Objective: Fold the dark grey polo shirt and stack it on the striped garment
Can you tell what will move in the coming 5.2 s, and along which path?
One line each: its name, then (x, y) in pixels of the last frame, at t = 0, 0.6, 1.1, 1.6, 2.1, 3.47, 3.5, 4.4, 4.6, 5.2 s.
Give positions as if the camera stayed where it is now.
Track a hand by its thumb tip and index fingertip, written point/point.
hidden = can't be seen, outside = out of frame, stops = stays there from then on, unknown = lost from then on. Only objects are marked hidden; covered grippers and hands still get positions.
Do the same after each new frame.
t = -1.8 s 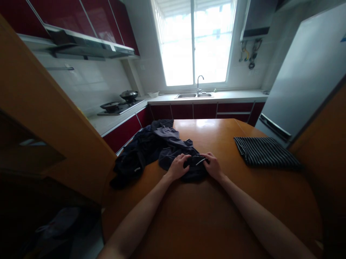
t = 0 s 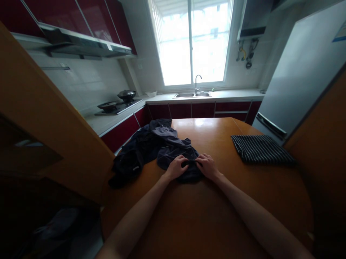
dark grey polo shirt: (177, 151) (177, 149) (178, 156) (187, 183) (192, 179) (201, 179) (202, 182) (198, 182) (197, 182) (199, 166)
left hand: (188, 165)/(189, 161) (180, 159)/(183, 153) (181, 176)/(185, 169) (174, 170)/(175, 167) (172, 169)/(173, 166) (186, 238)/(190, 238) (186, 246)/(190, 245) (179, 141)/(179, 139) (182, 140)/(181, 136) (172, 130)/(172, 128)
right hand: (196, 163)/(194, 163) (195, 161)/(191, 158) (205, 175)/(193, 174) (205, 172)/(202, 172) (216, 153)/(214, 150) (231, 236)/(228, 234) (232, 243)/(229, 242) (202, 142)/(203, 140) (202, 141)/(201, 138) (226, 129)/(223, 130)

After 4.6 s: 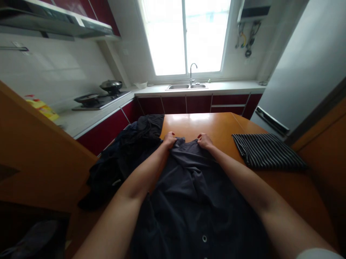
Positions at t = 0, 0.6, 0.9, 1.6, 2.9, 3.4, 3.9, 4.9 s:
dark grey polo shirt: (195, 189) (197, 169) (197, 172) (195, 166) (198, 172) (200, 173) (203, 175) (202, 178)
left hand: (176, 140)/(175, 135) (164, 128)/(165, 126) (188, 139)/(188, 132) (211, 186)/(214, 174) (226, 257)/(227, 257) outside outside outside
right hand: (199, 141)/(198, 138) (226, 127)/(222, 128) (209, 135)/(209, 131) (261, 183)/(257, 174) (273, 188)/(271, 181) (282, 179)/(282, 178) (257, 198)/(249, 185) (270, 252)/(273, 257)

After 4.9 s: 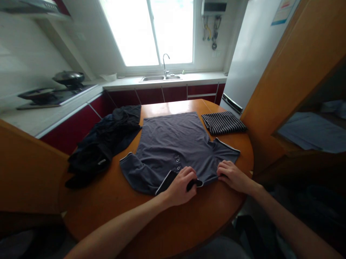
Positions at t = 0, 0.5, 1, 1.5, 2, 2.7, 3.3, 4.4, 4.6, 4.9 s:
left hand: (193, 186)/(197, 184) (202, 211)/(211, 192) (201, 211)/(212, 198) (159, 156)/(162, 150) (128, 162)/(126, 163) (101, 179)/(99, 182) (109, 186)/(110, 181) (147, 200)/(149, 178) (149, 215)/(151, 205) (143, 215)/(140, 221)
right hand: (218, 176)/(219, 178) (224, 157)/(223, 159) (232, 146)/(232, 149) (205, 147)/(205, 147) (178, 159)/(177, 159) (178, 164)/(175, 164) (167, 209)/(162, 210) (186, 158)/(177, 158) (185, 158)/(176, 158) (180, 164)/(176, 165)

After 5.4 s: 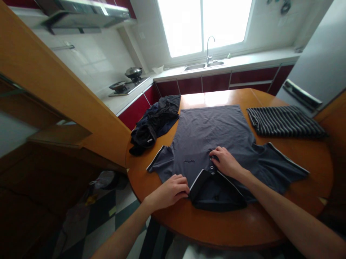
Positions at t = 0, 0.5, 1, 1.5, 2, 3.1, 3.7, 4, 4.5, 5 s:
dark grey polo shirt: (211, 141) (211, 140) (213, 145) (212, 146) (210, 144) (210, 149) (210, 149) (209, 145) stops
left hand: (189, 194)/(188, 196) (191, 194)/(204, 184) (191, 212)/(202, 199) (228, 156)/(232, 148) (233, 140)/(234, 133) (194, 114)/(192, 110) (202, 120)/(201, 115) (215, 145)/(218, 135) (248, 164)/(252, 152) (259, 166)/(263, 153)
right hand: (213, 158)/(209, 156) (234, 202)/(231, 188) (247, 223)/(242, 218) (230, 171)/(233, 156) (234, 158)/(235, 146) (226, 110)/(231, 106) (225, 114)/(227, 109) (224, 128)/(222, 121) (290, 158)/(290, 157) (295, 170)/(298, 170)

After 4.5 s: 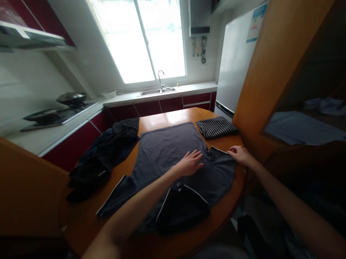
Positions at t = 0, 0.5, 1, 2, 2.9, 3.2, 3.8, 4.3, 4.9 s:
left hand: (203, 165)/(204, 155) (211, 164)/(211, 154) (201, 147)/(204, 151) (202, 159)/(205, 157) (202, 159)/(205, 155) (201, 159)/(205, 155) (203, 159)/(206, 155) (202, 159)/(205, 153) (212, 165)/(216, 159)
right hand: (227, 151)/(227, 151) (230, 158)/(232, 158) (206, 155)/(205, 157) (208, 150)/(210, 153) (221, 174)/(221, 171) (230, 186)/(226, 181) (219, 160)/(213, 158) (219, 156)/(217, 151) (225, 184)/(224, 187)

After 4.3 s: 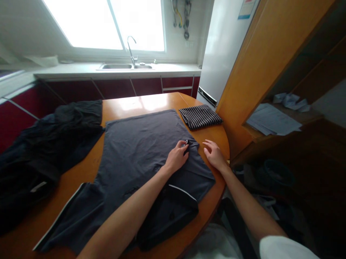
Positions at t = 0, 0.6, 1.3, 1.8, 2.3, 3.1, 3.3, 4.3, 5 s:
left hand: (188, 153)/(191, 146) (198, 160)/(202, 152) (197, 160)/(199, 151) (194, 155)/(195, 146) (189, 155)/(190, 143) (190, 154)/(192, 145) (192, 156)/(196, 146) (193, 156)/(196, 147) (178, 147)/(178, 135)
right hand: (205, 149)/(202, 143) (212, 179)/(211, 181) (196, 142)/(194, 143) (194, 142)/(194, 142) (192, 154)/(190, 143) (202, 173)/(201, 155) (203, 175)/(205, 157) (196, 182)/(194, 163) (185, 149)/(183, 139)

